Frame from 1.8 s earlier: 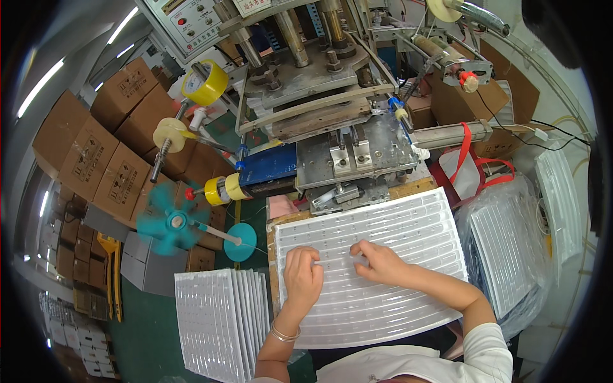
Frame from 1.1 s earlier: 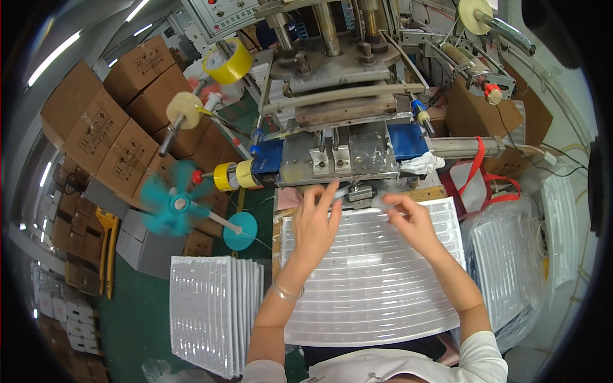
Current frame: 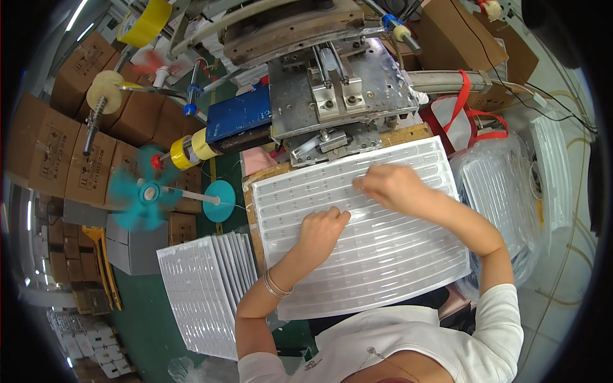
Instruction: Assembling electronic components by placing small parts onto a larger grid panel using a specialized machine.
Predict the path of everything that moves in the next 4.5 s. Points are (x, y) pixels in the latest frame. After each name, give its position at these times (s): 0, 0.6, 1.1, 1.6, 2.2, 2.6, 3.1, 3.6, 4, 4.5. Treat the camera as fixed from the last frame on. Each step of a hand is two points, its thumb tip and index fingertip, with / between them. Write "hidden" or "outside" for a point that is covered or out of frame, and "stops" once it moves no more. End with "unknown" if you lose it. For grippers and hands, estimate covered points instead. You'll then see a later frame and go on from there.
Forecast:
small clear plastic cap: (329, 63) hidden hidden (319, 102) (311, 181) (304, 248) (328, 205) hidden hidden hidden
small clear plastic cap: hidden (404, 156) (391, 134) (330, 69) (331, 65) (331, 65) (331, 65) (331, 65) (301, 122) (388, 200)
small clear plastic cap: hidden hidden hidden hidden hidden hidden (392, 143) (390, 92) (329, 69) (326, 60)
left hand: (340, 227)/(342, 219) (362, 220)/(367, 208) (325, 177)/(319, 154) (331, 116)/(319, 95) outside (288, 235)/(304, 232) (328, 213)/(340, 195) (307, 102)/(299, 86) (309, 129)/(298, 116) (386, 212)/(382, 206)
right hand: (373, 196)/(361, 185) (401, 161)/(399, 147) (398, 144)/(393, 130) (341, 76)/(338, 58) (377, 144)/(372, 123) (396, 210)/(388, 207) (395, 149)/(392, 138) (396, 105)/(396, 91) (330, 71)/(326, 57) (402, 166)/(395, 159)

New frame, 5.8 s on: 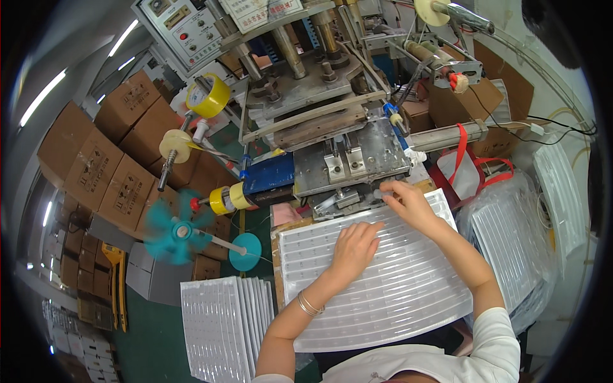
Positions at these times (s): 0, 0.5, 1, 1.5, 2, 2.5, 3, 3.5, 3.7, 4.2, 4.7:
small clear plastic cap: hidden hidden (337, 200) (327, 243) (341, 260) (365, 260) (355, 284) hidden hidden hidden hidden
small clear plastic cap: (381, 193) (373, 177) (338, 139) (341, 132) (341, 132) (341, 132) hidden hidden hidden (337, 168) (395, 224)
small clear plastic cap: hidden hidden hidden hidden (412, 249) (412, 249) (412, 249) (416, 207) (404, 186) (348, 140) (343, 131)
left hand: (375, 241)/(380, 226) (323, 199)/(319, 186) (341, 211)/(334, 195) (316, 240)/(326, 235) (328, 250)/(338, 245) (359, 255)/(369, 252) (349, 283)/(361, 277) (335, 266)/(344, 258) (324, 236)/(328, 219) (342, 179)/(337, 168) (396, 233)/(391, 217)
right hand: (386, 198)/(382, 187) (380, 187)/(377, 171) (343, 150)/(338, 140) (394, 208)/(386, 197) (431, 248)/(425, 245) (431, 250)/(425, 248) (433, 245)/(427, 242) (413, 214)/(412, 208) (413, 196)/(406, 181) (354, 146)/(352, 134) (372, 154)/(371, 136)

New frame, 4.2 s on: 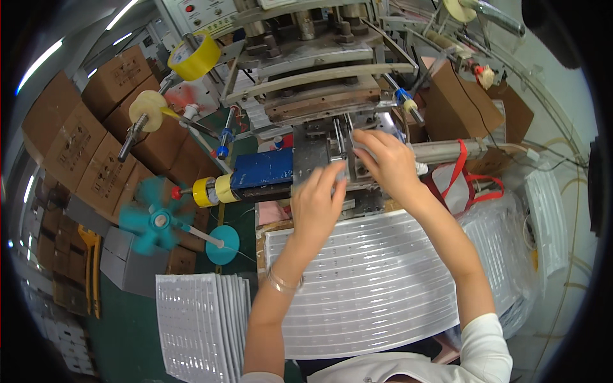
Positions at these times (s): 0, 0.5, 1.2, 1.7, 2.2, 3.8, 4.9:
small clear plastic cap: (342, 172) (394, 236) hidden hidden hidden hidden hidden
small clear plastic cap: (356, 144) (353, 134) hidden hidden (334, 149) (235, 295) hidden
small clear plastic cap: hidden hidden (453, 230) (427, 185) (355, 147) hidden (242, 275)
left hand: (344, 184)/(340, 171) (392, 244)/(390, 228) (421, 255)/(427, 247) (334, 221)/(334, 206) (343, 159)/(336, 142) (245, 278)/(242, 268) (243, 266)/(246, 262)
right hand: (360, 150)/(360, 137) (380, 161)/(381, 142) (453, 234)/(452, 224) (432, 193)/(430, 180) (357, 152)/(357, 140) (290, 291)/(278, 289) (352, 154)/(352, 140)

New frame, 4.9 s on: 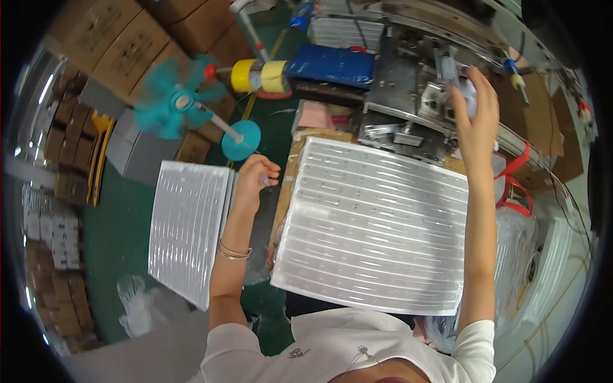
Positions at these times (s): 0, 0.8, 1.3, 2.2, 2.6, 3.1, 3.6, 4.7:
small clear plastic cap: (447, 68) (447, 68) (447, 68) (313, 200) (313, 202) hidden hidden hidden
small clear plastic cap: hidden (334, 199) (455, 147) (447, 69) (447, 69) (447, 69) (447, 69) (322, 213)
small clear plastic cap: hidden hidden hidden hidden hidden (417, 187) (467, 156) (447, 68)
left hand: (268, 168)/(273, 165) (299, 184)/(298, 178) (394, 122)/(394, 100) (313, 209)/(311, 192) (306, 217)/(310, 202) (332, 220)/(338, 208) (356, 177)/(362, 156) (314, 221)/(316, 210)
right hand: (447, 92)/(454, 77) (334, 211)/(335, 197) (456, 159)/(456, 141) (431, 134)/(436, 112) (339, 225)/(326, 214) (407, 195)/(415, 182) (470, 166)/(470, 152) (463, 106)/(469, 90)

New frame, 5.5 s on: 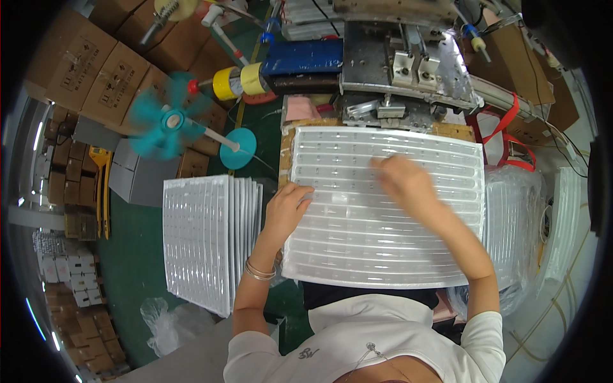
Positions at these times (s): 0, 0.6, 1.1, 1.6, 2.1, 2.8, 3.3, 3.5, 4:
small clear plastic cap: (413, 35) (413, 35) (413, 35) (352, 118) (350, 193) hidden hidden hidden hidden
small clear plastic cap: (376, 169) (395, 149) (439, 98) (406, 30) (410, 36) (410, 36) (410, 36) (410, 36) (348, 136)
small clear plastic cap: hidden hidden hidden hidden hidden (428, 154) (450, 122) (458, 77) (411, 34)
left hand: (308, 201)/(311, 189) (333, 177)/(340, 161) (388, 72)/(378, 47) (353, 128)/(354, 110) (341, 206)/(344, 194) (355, 203)/(359, 194) (371, 164)/(372, 148) (411, 59)/(404, 37) (358, 146)/(353, 128)
right hand: (385, 182)/(375, 166) (392, 159)/(394, 150) (445, 108)/(447, 92) (409, 42)/(408, 32) (379, 199)/(364, 187) (422, 158)/(427, 152) (453, 130)/(456, 124) (453, 84)/(458, 75) (417, 45)/(423, 35)

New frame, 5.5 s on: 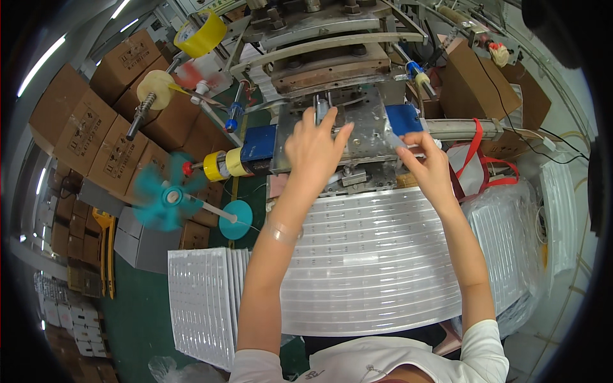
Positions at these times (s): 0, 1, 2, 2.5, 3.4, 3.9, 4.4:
small clear plastic cap: (322, 109) (357, 253) hidden hidden hidden hidden hidden
small clear plastic cap: (395, 141) (359, 107) (359, 107) (355, 115) (347, 133) (338, 233) (351, 266)
small clear plastic cap: hidden hidden (407, 223) (391, 215) (376, 121) (352, 105) hidden
left hand: (348, 127)/(331, 111) (347, 264)/(352, 254) (366, 264)/(375, 254) (360, 248)/(362, 235) (353, 141)/(346, 126) (346, 236)/(343, 222) (358, 267)/(354, 255)
right hand: (399, 149)/(404, 141) (380, 259)/(374, 255) (402, 233)/(402, 221) (392, 219)/(389, 208) (378, 128)/(380, 116) (438, 152)/(443, 128) (489, 336)/(505, 330)

